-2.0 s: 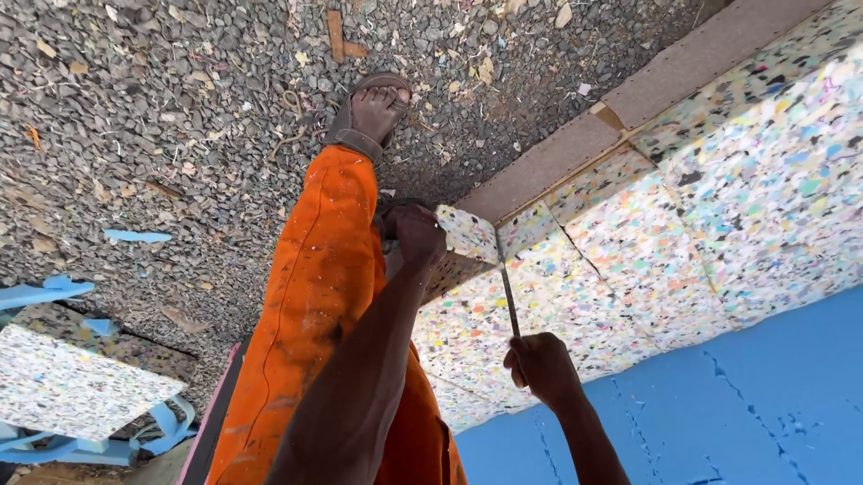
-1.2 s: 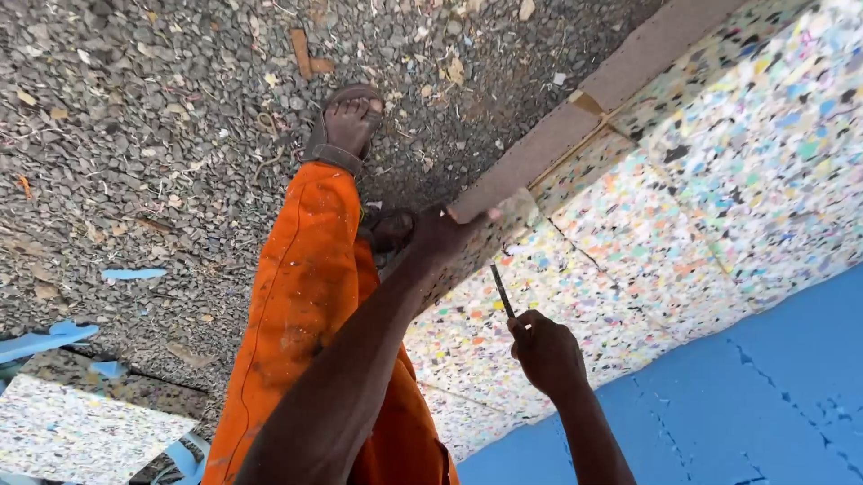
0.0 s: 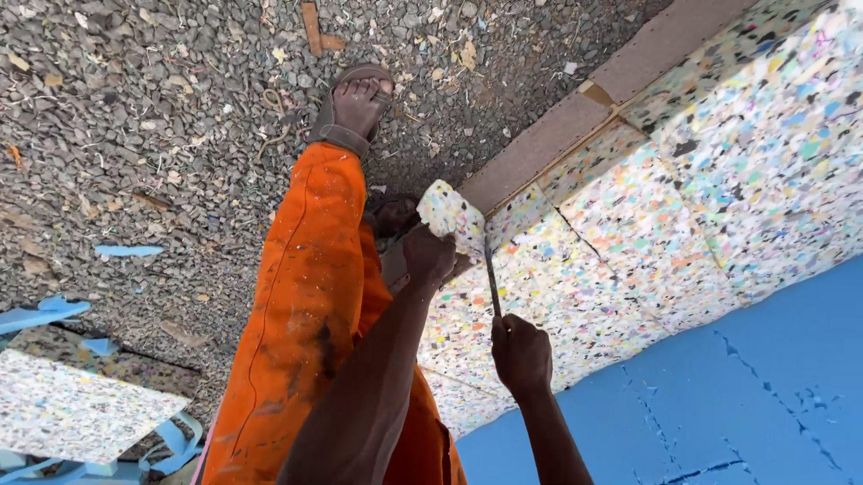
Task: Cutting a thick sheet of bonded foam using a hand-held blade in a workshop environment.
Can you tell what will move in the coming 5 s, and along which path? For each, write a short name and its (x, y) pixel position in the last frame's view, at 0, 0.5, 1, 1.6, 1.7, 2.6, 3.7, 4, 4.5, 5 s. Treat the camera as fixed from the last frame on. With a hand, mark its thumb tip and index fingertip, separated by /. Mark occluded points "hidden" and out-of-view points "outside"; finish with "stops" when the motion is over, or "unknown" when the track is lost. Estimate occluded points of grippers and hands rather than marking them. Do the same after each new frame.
long knife: (494, 290) (493, 290) (492, 294) (485, 266) (480, 243) (481, 268) (472, 241) (481, 297) stops
speckled bonded foam strip: (453, 217) (452, 219) (447, 220) (439, 218) (440, 216) (431, 211) (424, 220) (419, 221) (412, 225) (407, 223)
left hand: (453, 234)/(436, 232) (453, 233)/(435, 229) (448, 231)/(434, 248) (438, 235)/(424, 235) (439, 233)/(423, 233) (419, 204)/(387, 200) (421, 230)/(402, 229) (407, 227)/(400, 221) (397, 230)/(388, 238) (391, 228)/(382, 237)
right hand: (495, 326)/(494, 344) (494, 321)/(498, 344) (497, 327)/(502, 354) (486, 293)/(489, 310) (480, 261)/(487, 275) (482, 295)/(489, 312) (475, 266)/(486, 276) (481, 332)/(491, 350) stops

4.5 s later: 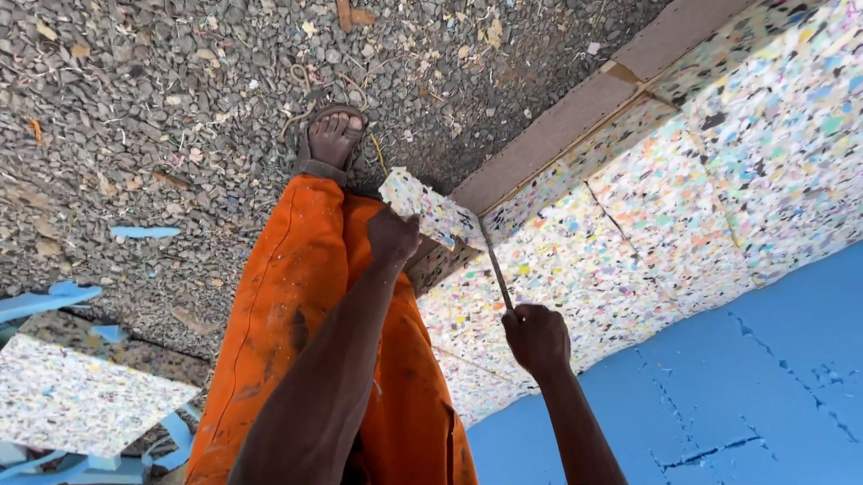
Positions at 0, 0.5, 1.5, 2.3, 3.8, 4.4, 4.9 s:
long knife: (502, 283) (502, 284) (494, 286) (483, 255) (485, 282) (469, 251) (469, 255)
speckled bonded foam strip: (431, 210) (428, 208) (414, 216) (412, 221) (399, 219) (395, 225) (390, 227)
left hand: (417, 216)/(407, 224) (412, 212)/(403, 222) (392, 219)/(383, 228) (397, 233)/(388, 226) (427, 235)/(422, 235) (423, 237)/(418, 237) (414, 240)/(413, 241)
right hand: (508, 317)/(512, 332) (505, 316)/(512, 332) (500, 317)/(507, 338) (486, 280)/(495, 291) (491, 313)/(497, 330) (473, 278)/(483, 291) (473, 278)/(483, 291)

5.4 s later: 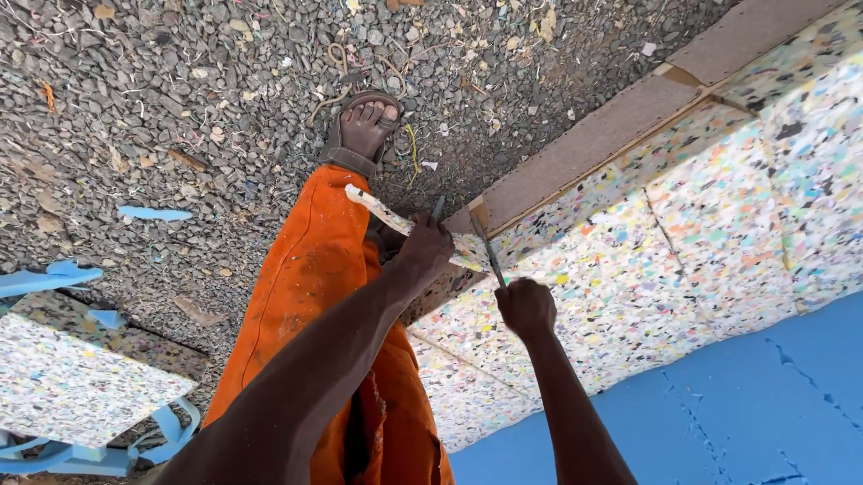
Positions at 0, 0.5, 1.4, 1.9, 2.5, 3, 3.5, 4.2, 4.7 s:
long knife: (495, 264) (500, 281) (502, 322) (496, 318) (491, 297) (488, 295) (481, 296) (474, 266) (477, 318)
speckled bonded foam strip: (409, 228) (404, 232) (395, 229) (393, 227) (390, 228) (384, 224) (378, 223) (379, 222) (392, 215)
left hand: (438, 243)/(433, 243) (432, 242)/(425, 247) (420, 241)/(418, 242) (419, 239)/(417, 240) (411, 240)/(409, 241) (402, 243)/(404, 239) (399, 240)/(396, 243) (364, 205)/(359, 210) (414, 229)/(411, 224)
right hand: (502, 291)/(508, 305) (507, 309)/(513, 320) (510, 355)/(512, 375) (502, 355)/(502, 378) (497, 329)/(500, 355) (494, 328)/(501, 354) (485, 328)/(494, 351) (473, 281)/(479, 300) (475, 346)/(478, 375)

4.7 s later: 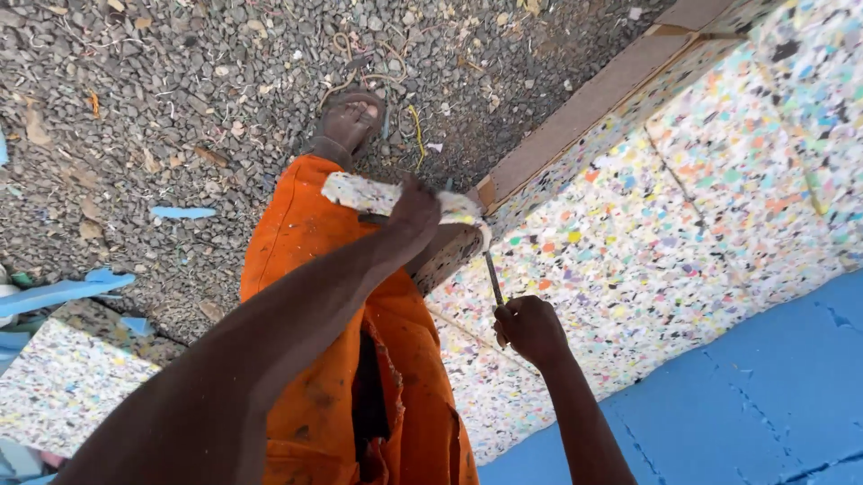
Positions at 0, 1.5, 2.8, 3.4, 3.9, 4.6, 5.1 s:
long knife: (495, 284) (476, 239) (445, 279) (456, 268) (445, 281) (486, 249) (487, 276)
speckled bonded foam strip: (405, 201) (434, 174) (431, 170) (439, 171) (436, 169) (416, 176) (405, 184)
left hand: (427, 212)/(424, 208) (465, 224)/(461, 223) (448, 215)/(457, 212) (442, 214)/(457, 208) (434, 213)/(456, 205) (467, 213)/(475, 208) (453, 229)/(458, 229)
right hand: (495, 313)/(501, 342) (442, 291)/(459, 280) (419, 305)/(418, 322) (433, 294)/(433, 303) (421, 305)/(422, 317) (488, 272)/(493, 287) (494, 309)/(493, 335)

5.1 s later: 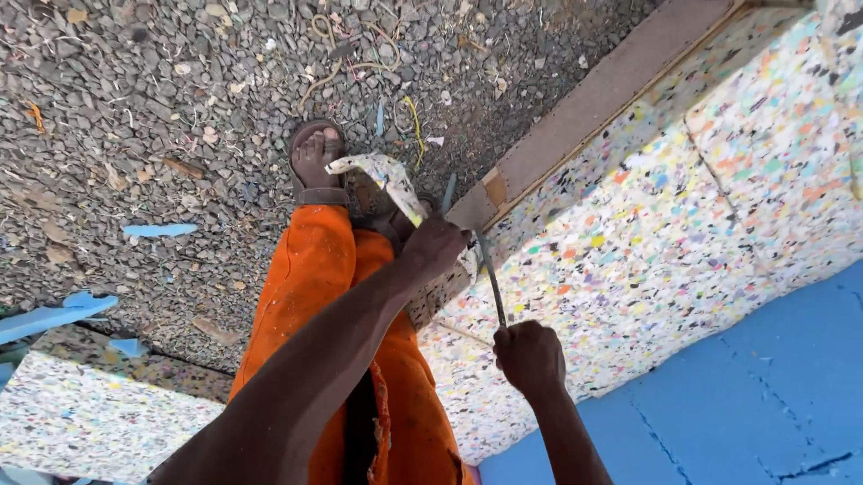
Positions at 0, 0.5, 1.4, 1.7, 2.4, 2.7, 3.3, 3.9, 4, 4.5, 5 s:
long knife: (496, 296) (493, 298) (492, 306) (476, 250) (484, 316) (471, 255) (475, 296) (472, 328) (469, 305) stops
speckled bonded foam strip: (403, 197) (399, 203) (392, 206) (394, 204) (381, 208) (381, 214) (369, 214) (365, 223) (362, 223) (361, 231) (352, 233)
left hand: (457, 243)/(462, 241) (449, 247)/(449, 247) (444, 254)/(435, 267) (443, 253)/(434, 266) (430, 257)/(426, 274) (424, 261)/(420, 275) (419, 263)/(410, 275) (404, 262)/(399, 276) (407, 265)/(401, 278) (401, 271)/(391, 283) (389, 253)/(377, 272)
right hand: (505, 331)/(506, 358) (494, 330)/(497, 365) (499, 345)/(503, 378) (479, 286)/(489, 308) (484, 354)/(494, 390) (475, 289)/(485, 314) (478, 331)/(485, 355) (475, 367)/(478, 399) (475, 340)/(477, 370) stops

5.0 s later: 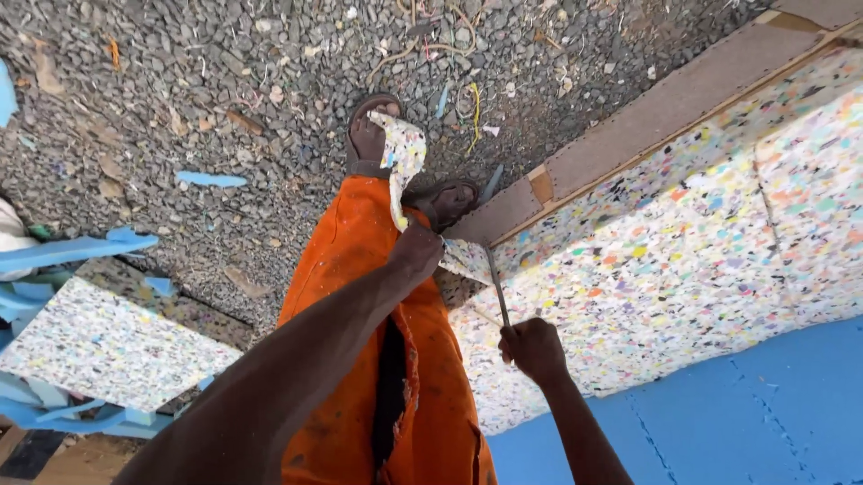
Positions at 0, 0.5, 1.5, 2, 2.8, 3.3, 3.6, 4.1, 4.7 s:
long knife: (500, 299) (493, 294) (490, 288) (487, 289) (485, 335) (482, 342) (478, 274) (475, 282) (472, 272)
speckled bonded foam strip: (398, 213) (389, 213) (380, 213) (375, 212) (364, 209) (356, 207) (362, 206) (362, 199) (271, 116)
left hand: (430, 237)/(417, 254) (421, 249)/(414, 257) (406, 247)/(406, 264) (399, 240)/(403, 260) (399, 241)/(389, 249) (398, 236)/(387, 247) (396, 239)/(387, 247) (391, 229)/(385, 240) (300, 156)/(306, 151)
right hand: (497, 329)/(505, 362) (491, 324)/(499, 353) (499, 331)/(502, 336) (491, 331)/(498, 340) (485, 356)/(489, 385) (480, 370)/(485, 404) (477, 299)/(486, 313) (475, 299)/(470, 320) (473, 302)/(464, 324)

